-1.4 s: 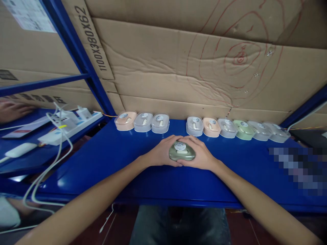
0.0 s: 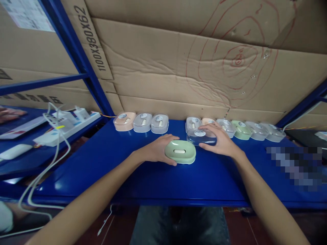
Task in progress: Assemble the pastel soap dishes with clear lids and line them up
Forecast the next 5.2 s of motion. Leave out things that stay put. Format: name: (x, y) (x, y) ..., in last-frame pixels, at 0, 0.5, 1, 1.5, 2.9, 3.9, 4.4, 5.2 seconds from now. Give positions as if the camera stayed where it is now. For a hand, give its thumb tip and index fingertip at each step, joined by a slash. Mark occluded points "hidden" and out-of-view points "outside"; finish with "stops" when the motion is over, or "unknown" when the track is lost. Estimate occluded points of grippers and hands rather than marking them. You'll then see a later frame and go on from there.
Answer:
green soap dish shell: (180, 152) (176, 150) (179, 152) (179, 152) (186, 139) (175, 151) (176, 153) (172, 145)
clear lid of green dish: (201, 135) (202, 143) (208, 144) (208, 144) (208, 144) (208, 144) (208, 144) (197, 145)
cream base of green dish: (180, 154) (176, 152) (178, 153) (179, 153) (178, 153) (176, 153) (176, 154) (172, 147)
left hand: (177, 168)/(181, 141) (172, 166)/(177, 143) (174, 166)/(180, 146) (175, 166)/(183, 141) (170, 168)/(175, 142) (173, 166)/(177, 149) (176, 168)/(180, 148) (168, 159)/(171, 140)
right hand: (198, 144)/(198, 130) (204, 152)/(200, 139) (182, 166)/(177, 140) (178, 165)/(173, 151) (188, 146)/(187, 129) (178, 164)/(172, 147) (177, 165)/(172, 147) (195, 154)/(189, 142)

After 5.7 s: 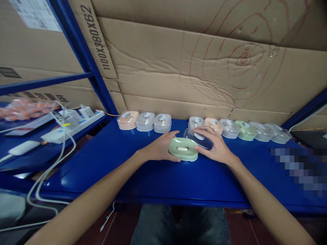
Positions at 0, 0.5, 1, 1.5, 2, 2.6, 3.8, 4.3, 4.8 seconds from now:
green soap dish shell: (183, 149) (186, 150) (185, 150) (185, 151) (186, 149) (184, 148) (181, 135) (183, 125) (182, 124)
clear lid of green dish: (200, 139) (187, 148) (186, 148) (185, 149) (186, 147) (185, 146) (181, 132) (183, 122) (182, 122)
left hand: (181, 163)/(182, 134) (188, 165)/(185, 134) (187, 165)/(185, 135) (187, 167)/(186, 136) (186, 165)/(185, 138) (185, 161)/(185, 136) (181, 144)/(182, 132) (181, 131)/(184, 125) (173, 130)/(172, 122)
right hand: (194, 147)/(191, 131) (183, 159)/(180, 142) (183, 159)/(178, 143) (181, 160)/(176, 147) (184, 159)/(178, 143) (184, 158)/(179, 142) (193, 144)/(190, 133) (193, 143)/(191, 141) (193, 144)/(190, 142)

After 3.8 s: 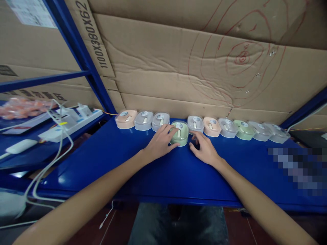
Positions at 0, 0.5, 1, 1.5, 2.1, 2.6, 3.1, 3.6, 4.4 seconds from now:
green soap dish shell: (179, 134) (181, 124) stops
clear lid of green dish: (179, 131) (181, 122) stops
gray soap dish shell: (160, 121) (160, 121) (162, 123) (174, 148) (185, 148) (184, 147) (182, 148) (177, 146) (179, 148)
clear lid of gray dish: (160, 119) (160, 119) (162, 120) (174, 145) (185, 145) (185, 145) (201, 134) (206, 142) (202, 142)
left hand: (179, 143)/(180, 132) (179, 131)/(182, 125) (171, 129)/(170, 121) (177, 143)/(176, 140) (185, 160)/(187, 135) (186, 160)/(187, 136) (183, 163)/(180, 124) (175, 160)/(179, 139) (178, 162)/(182, 140)
right hand: (191, 144)/(189, 132) (191, 143)/(189, 140) (191, 143)/(188, 141) (176, 168)/(178, 134) (191, 158)/(184, 135) (184, 159)/(183, 135) (197, 141)/(195, 128) (207, 151)/(203, 136) (194, 151)/(193, 130)

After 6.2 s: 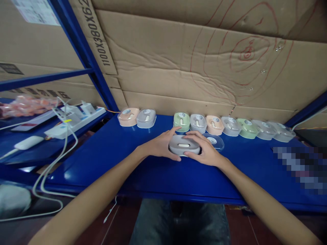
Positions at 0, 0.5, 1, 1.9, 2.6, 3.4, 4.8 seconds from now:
gray soap dish shell: (184, 146) (185, 144) (185, 151) (178, 160) (177, 160) (189, 139) (182, 147)
cream base of gray dish: (184, 148) (184, 154) (173, 137) (175, 138) (176, 139) (173, 143) (182, 149)
left hand: (181, 161)/(183, 128) (181, 160)/(184, 129) (171, 149)/(174, 134) (171, 142)/(176, 128) (170, 146)/(175, 133) (170, 148)/(176, 135) (174, 160)/(182, 135)
right hand: (185, 154)/(182, 139) (185, 152)/(182, 138) (188, 160)/(184, 145) (185, 165)/(182, 142) (182, 177)/(175, 154) (192, 152)/(189, 133) (185, 159)/(179, 143)

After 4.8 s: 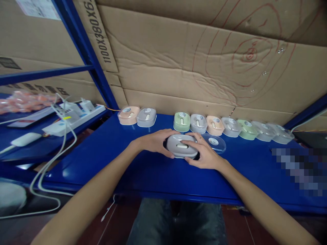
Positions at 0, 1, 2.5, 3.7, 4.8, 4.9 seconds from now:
gray soap dish shell: (182, 146) (181, 147) (188, 148) (188, 148) (161, 130) (161, 130)
clear lid of gray dish: (214, 143) (214, 143) (190, 143) (188, 145) (161, 127) (161, 127)
left hand: (174, 159)/(183, 134) (176, 160)/(183, 139) (183, 161)/(186, 134) (186, 163)/(189, 136) (167, 141)/(152, 126) (167, 141)/(152, 124)
right hand: (185, 159)/(179, 142) (185, 159)/(179, 144) (190, 153)/(189, 134) (188, 158)/(185, 139) (191, 143)/(188, 138) (192, 143)/(188, 138)

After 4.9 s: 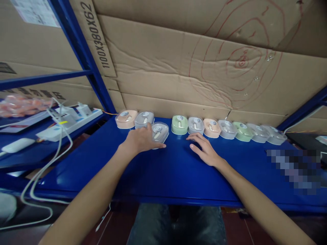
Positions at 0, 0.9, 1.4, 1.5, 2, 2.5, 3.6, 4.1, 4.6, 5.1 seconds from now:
gray soap dish shell: (159, 133) (164, 127) (164, 123) stops
clear lid of gray dish: (159, 131) (164, 124) (164, 121) stops
second gray soap dish: (144, 120) (144, 120) (144, 120) (144, 120) (147, 126) hidden (182, 151) (183, 150) (186, 148) (183, 148)
clear lid of second gray dish: (144, 118) (144, 118) (144, 118) (144, 118) (147, 123) hidden (182, 148) (183, 147) (187, 146) (208, 136)
left hand: (165, 145)/(150, 127) (164, 133)/(165, 123) (165, 129)/(167, 118) (165, 132)/(165, 117) (156, 139)/(152, 126) unknown
right hand: (189, 146)/(186, 141) (188, 147)/(185, 142) (187, 147)/(184, 143) (187, 147)/(184, 142) (186, 148)/(184, 143) (186, 147)/(184, 143) (183, 162)/(183, 137) (182, 161)/(185, 137) (183, 160)/(184, 137) (204, 144)/(201, 129)

